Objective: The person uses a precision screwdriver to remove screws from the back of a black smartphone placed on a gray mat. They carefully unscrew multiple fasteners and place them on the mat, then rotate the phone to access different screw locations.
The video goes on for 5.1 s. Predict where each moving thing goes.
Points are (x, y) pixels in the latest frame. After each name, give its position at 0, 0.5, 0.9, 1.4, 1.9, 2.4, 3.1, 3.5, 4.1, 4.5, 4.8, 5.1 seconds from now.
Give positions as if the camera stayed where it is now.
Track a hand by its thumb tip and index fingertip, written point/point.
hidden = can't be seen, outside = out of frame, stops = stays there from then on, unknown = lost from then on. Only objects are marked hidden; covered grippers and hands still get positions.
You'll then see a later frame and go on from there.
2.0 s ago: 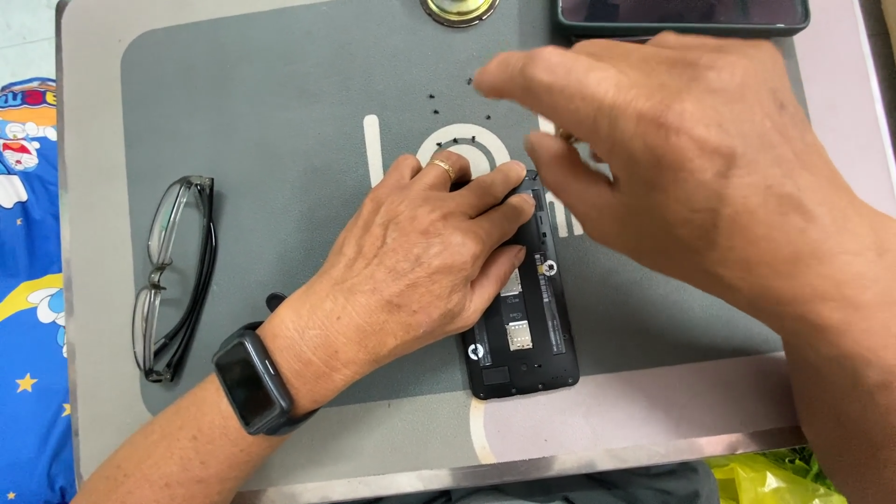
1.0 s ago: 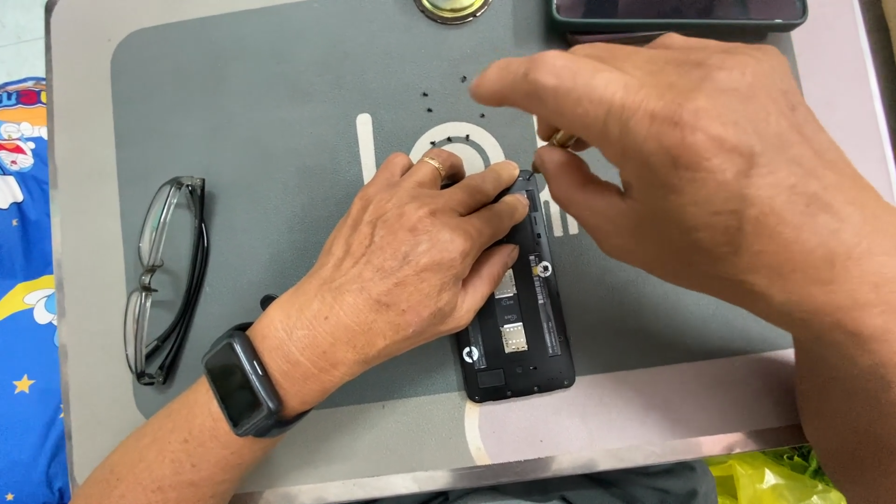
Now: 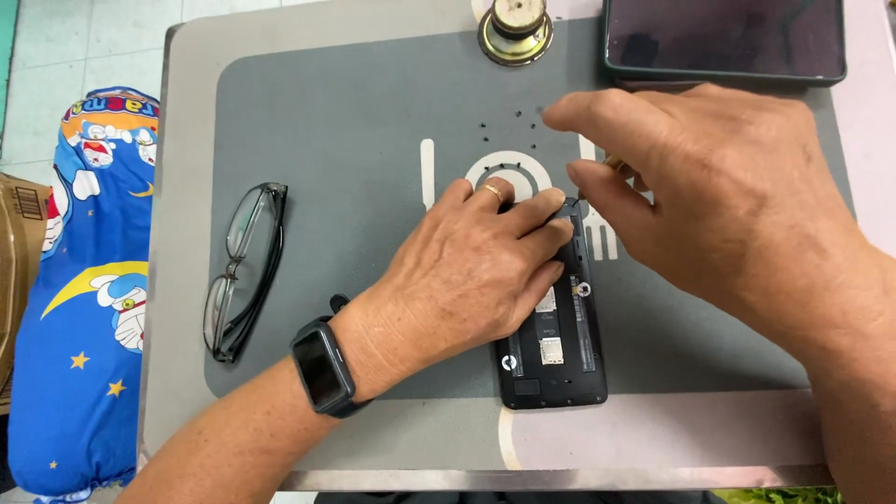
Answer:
gold precision screwdriver: (616, 167) (644, 148) (656, 162) (641, 142) (633, 152) (631, 133) (564, 133) (563, 136) (581, 135) (622, 233) (629, 351) (623, 368)
tiny black screw: hidden (587, 210) (581, 230) (595, 182) (563, 209) (556, 182) (476, 174) (480, 176) (485, 179) hidden hidden hidden
left hand: (558, 263)/(559, 225) (511, 244)/(521, 198) (444, 252)/(446, 248) (454, 289)/(446, 268) (438, 271)/(435, 260) (448, 269)/(446, 257) (451, 285)/(440, 266) (448, 296)/(404, 290) (440, 264)/(426, 258) (463, 296)/(466, 291) (504, 336)/(473, 292) (523, 349)/(476, 281)
right hand: (590, 156)/(567, 117) (618, 166)/(591, 94) (671, 143)/(665, 66) (707, 112)/(660, 137) (650, 130)/(638, 74) (645, 115)/(641, 56) (572, 115)/(583, 68) (569, 120)/(577, 73) (589, 114)/(594, 71) (639, 205)/(648, 154) (646, 329)/(660, 274) (636, 345)/(652, 296)

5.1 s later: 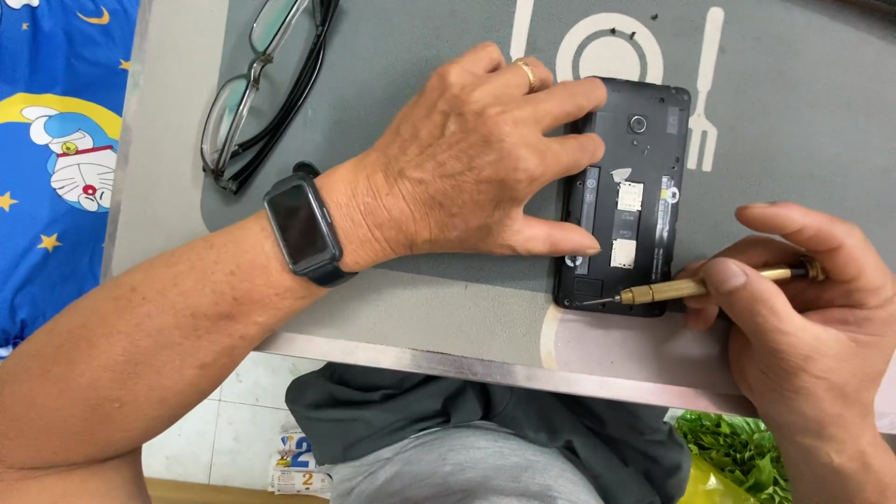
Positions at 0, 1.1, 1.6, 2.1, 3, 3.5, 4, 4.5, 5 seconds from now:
gold precision screwdriver: (690, 287) (679, 290) (685, 291) (682, 296) (684, 317) (671, 340) (700, 351) (683, 344) (676, 350)
left hand: (591, 248)/(567, 154) (575, 256)/(607, 127) (574, 257)/(606, 129) (574, 274)/(615, 140) (577, 273)/(615, 141) (574, 279)/(613, 145) (564, 262)/(596, 156) (556, 257)/(588, 156) (556, 256)/(587, 160)
right hand: (715, 263)/(751, 213) (703, 263)/(739, 221) (711, 266)/(752, 224) (706, 271)/(743, 231) (712, 309)/(753, 285) (688, 354)/(730, 322) (746, 362)/(808, 348) (731, 352)/(779, 346) (714, 369)/(767, 354)

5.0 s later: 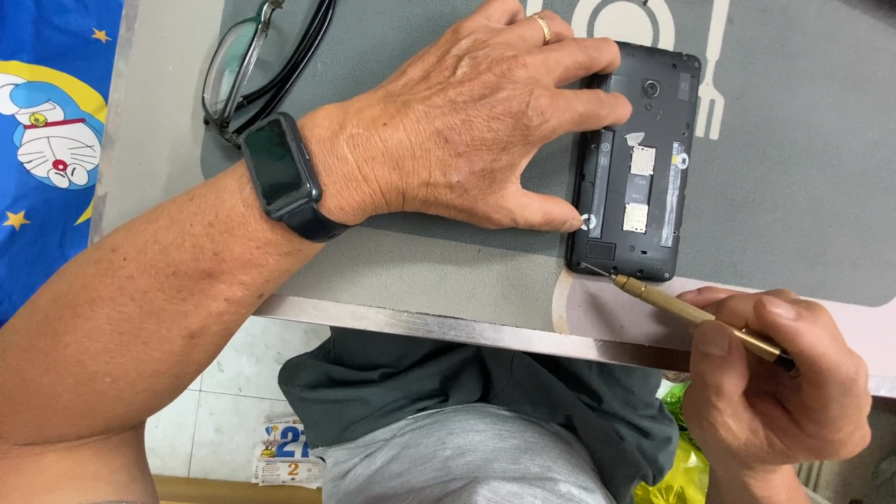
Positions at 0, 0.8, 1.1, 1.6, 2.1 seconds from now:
left hand: (568, 221)/(605, 120) (571, 226)/(613, 117) (574, 226)/(618, 116) (589, 250)/(629, 124) (588, 235)/(623, 126)
right hand: (723, 327)/(776, 309) (708, 337)/(758, 332) (705, 335)/(764, 333) (703, 339)/(800, 325) (725, 336)/(814, 318)

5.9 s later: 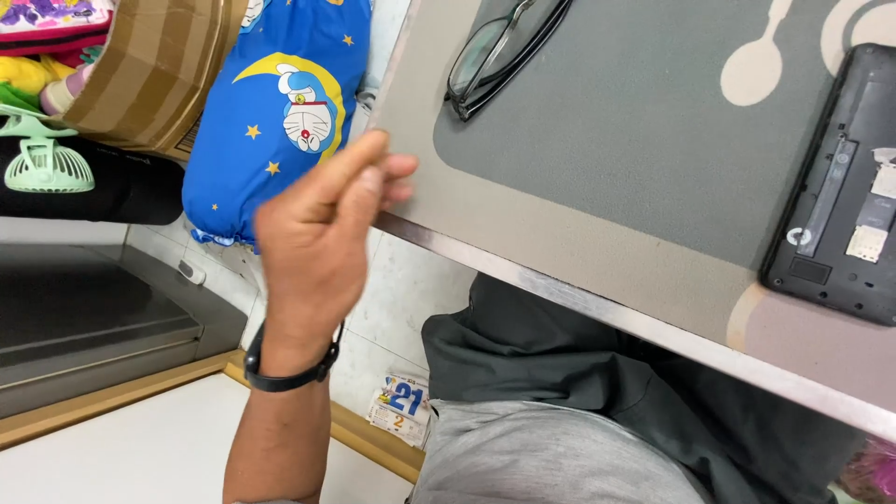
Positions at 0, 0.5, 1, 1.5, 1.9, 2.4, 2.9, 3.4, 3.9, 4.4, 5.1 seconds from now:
black smartphone with back cover off: (854, 185) (854, 185) (854, 185) (854, 185) (854, 185) (854, 185) (854, 185) (854, 185) (854, 185) (854, 185) (889, 176)
tiny black screw: hidden outside outside outside outside outside outside outside outside (842, 350) (801, 298)
left hand: (379, 172)/(388, 143) (771, 180)/(738, 187) outside outside outside outside outside/(863, 20) (854, 11)/(867, 18) outside/(852, 6) (859, 201)/(749, 142) (854, 261)/(842, 90)

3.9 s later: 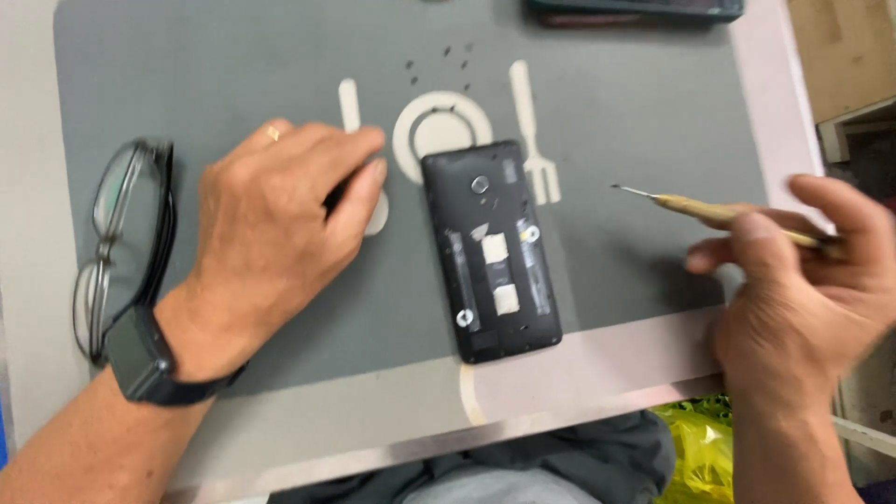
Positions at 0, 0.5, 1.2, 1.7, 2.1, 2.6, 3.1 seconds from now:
gold precision screwdriver: (721, 217) (680, 384) (583, 407) (582, 408) (577, 406) (570, 405) (537, 399)
black smartphone with back cover off: (490, 252) (490, 252) (483, 255) (469, 263) stops
tiny black screw: (615, 186) (557, 350) (492, 364) (494, 364) (490, 364) (488, 365) (477, 369)
left hand: (364, 154)/(374, 160) (479, 279)/(380, 274) (501, 325)/(408, 221) (484, 324)/(413, 204) (486, 326)/(414, 210) stops
right hand: (744, 217)/(793, 190) (705, 389)/(683, 370) (610, 434)/(613, 402) (608, 435)/(609, 403) (605, 442)/(597, 400) (590, 436)/(588, 398) (570, 440)/(543, 396)

